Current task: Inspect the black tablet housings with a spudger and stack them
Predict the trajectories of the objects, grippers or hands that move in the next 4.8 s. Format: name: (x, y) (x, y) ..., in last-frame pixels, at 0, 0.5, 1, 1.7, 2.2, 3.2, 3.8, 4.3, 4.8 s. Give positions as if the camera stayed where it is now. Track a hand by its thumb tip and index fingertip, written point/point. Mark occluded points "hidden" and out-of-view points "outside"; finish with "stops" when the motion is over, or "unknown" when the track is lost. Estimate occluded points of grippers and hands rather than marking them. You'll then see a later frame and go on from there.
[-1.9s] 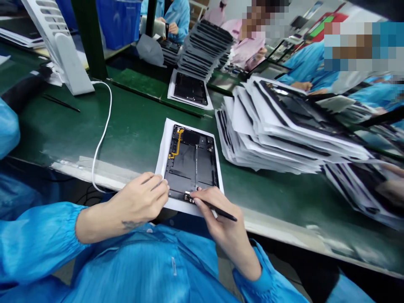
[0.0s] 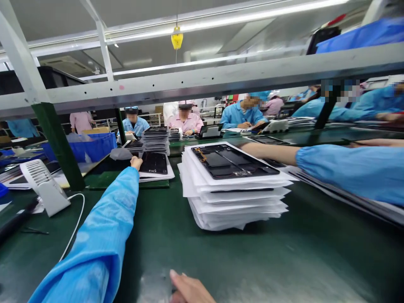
black spudger: hidden (234, 184) (241, 223) outside outside outside outside outside outside
black tablet housing on white sheet: (231, 160) (224, 160) (216, 155) (170, 250) (173, 260) stops
left hand: (147, 155)/(143, 153) (174, 174)/(183, 164) (199, 152)/(199, 164) (142, 262)/(142, 244) outside outside outside outside outside

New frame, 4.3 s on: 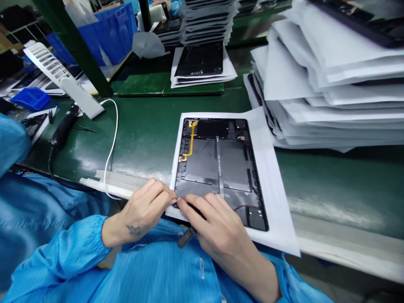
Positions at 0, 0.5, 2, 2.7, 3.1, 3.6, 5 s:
black spudger: (187, 237) (185, 235) hidden hidden hidden hidden (224, 277)
black tablet housing on white sheet: (218, 167) (216, 167) (207, 166) (193, 166) (189, 166) (190, 167) (212, 168)
left hand: (171, 199)/(177, 201) (160, 205)/(174, 196) (163, 210)/(176, 201) (164, 215)/(178, 206) (162, 218)/(177, 212) (162, 218)/(175, 210) (159, 204)/(177, 198)
right hand: (193, 211)/(177, 202) (191, 212)/(176, 201) (205, 207)/(178, 194) (197, 207)/(176, 200) (182, 206)/(176, 200) (178, 211)/(177, 203) (192, 229)/(187, 217)

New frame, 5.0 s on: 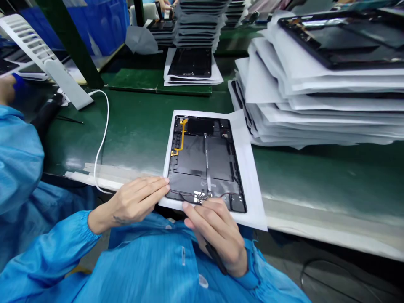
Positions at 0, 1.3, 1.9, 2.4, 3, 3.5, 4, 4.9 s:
black spudger: (213, 252) (206, 197) (235, 209) (228, 247) (265, 217) (315, 217) (400, 217) outside
black tablet housing on white sheet: (203, 160) (201, 156) (202, 160) (203, 158) (202, 159) (191, 60) stops
black tablet housing on white sheet: (344, 38) (344, 38) (344, 38) (344, 38) (344, 38) (344, 38) (344, 38) outside
left hand: (153, 195)/(170, 188) (168, 202)/(178, 189) (163, 199)/(172, 194) (183, 199)/(189, 193) (173, 147)/(176, 131) (177, 32)/(173, 38) (197, 32)/(189, 25) unknown
right hand: (185, 215)/(180, 205) (185, 190)/(176, 194) (205, 195)/(195, 199) (200, 215)/(186, 210) (230, 194)/(216, 190) unknown

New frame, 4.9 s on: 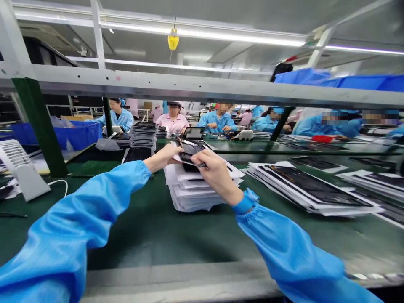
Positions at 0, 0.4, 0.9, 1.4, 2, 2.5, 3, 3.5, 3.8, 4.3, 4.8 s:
black spudger: (201, 165) (218, 294) outside outside outside outside outside outside hidden hidden hidden
black tablet housing on white sheet: (191, 151) (147, 229) (150, 236) (147, 238) (148, 239) (148, 238) (149, 239) (148, 239) (147, 235) (149, 235) (153, 233)
right hand: (198, 159)/(193, 163) (196, 294)/(186, 278) (138, 302)/(124, 296) (148, 290)/(130, 273) (130, 289)/(114, 297) (123, 289)/(113, 284) (122, 296)/(111, 291) outside/(110, 292) (120, 293)/(127, 260) (136, 286)/(110, 280) (133, 289)/(114, 288)

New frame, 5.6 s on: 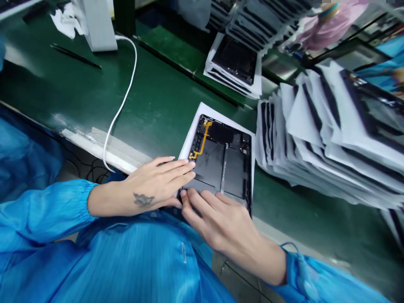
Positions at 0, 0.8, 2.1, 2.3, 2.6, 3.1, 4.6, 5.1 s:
black spudger: hidden (225, 276) (230, 228) (258, 238) (258, 250) (253, 240) (264, 260) (303, 262)
black tablet housing on white sheet: (220, 164) (217, 169) (217, 166) (216, 169) (217, 169) (217, 168) (209, 164) (227, 105)
left hand: (185, 202)/(194, 175) (172, 201)/(187, 197) (177, 206)/(185, 198) (177, 205)/(185, 197) (194, 209)/(197, 201) (196, 207)/(199, 202) (211, 155)/(204, 141) unknown
right hand: (189, 204)/(186, 202) (196, 232)/(193, 217) (200, 207)/(194, 208) (217, 212)/(212, 214) (223, 217)/(216, 217) (221, 215)/(214, 216) (237, 223)/(233, 224) unknown

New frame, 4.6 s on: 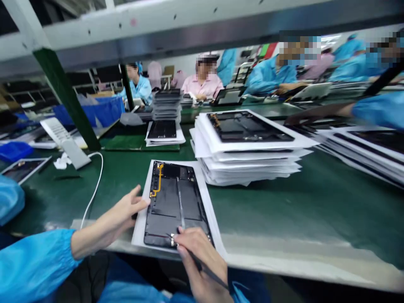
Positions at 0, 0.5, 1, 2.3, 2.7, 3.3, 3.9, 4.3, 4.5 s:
black spudger: (205, 268) (222, 251) (239, 234) (242, 136) (269, 275) (189, 262) (159, 250) (159, 243) (159, 242)
black tablet housing on white sheet: (175, 205) (168, 158) (163, 129) stops
black tablet housing on white sheet: (246, 127) (246, 127) (246, 127) (228, 120) (176, 190) (178, 201) stops

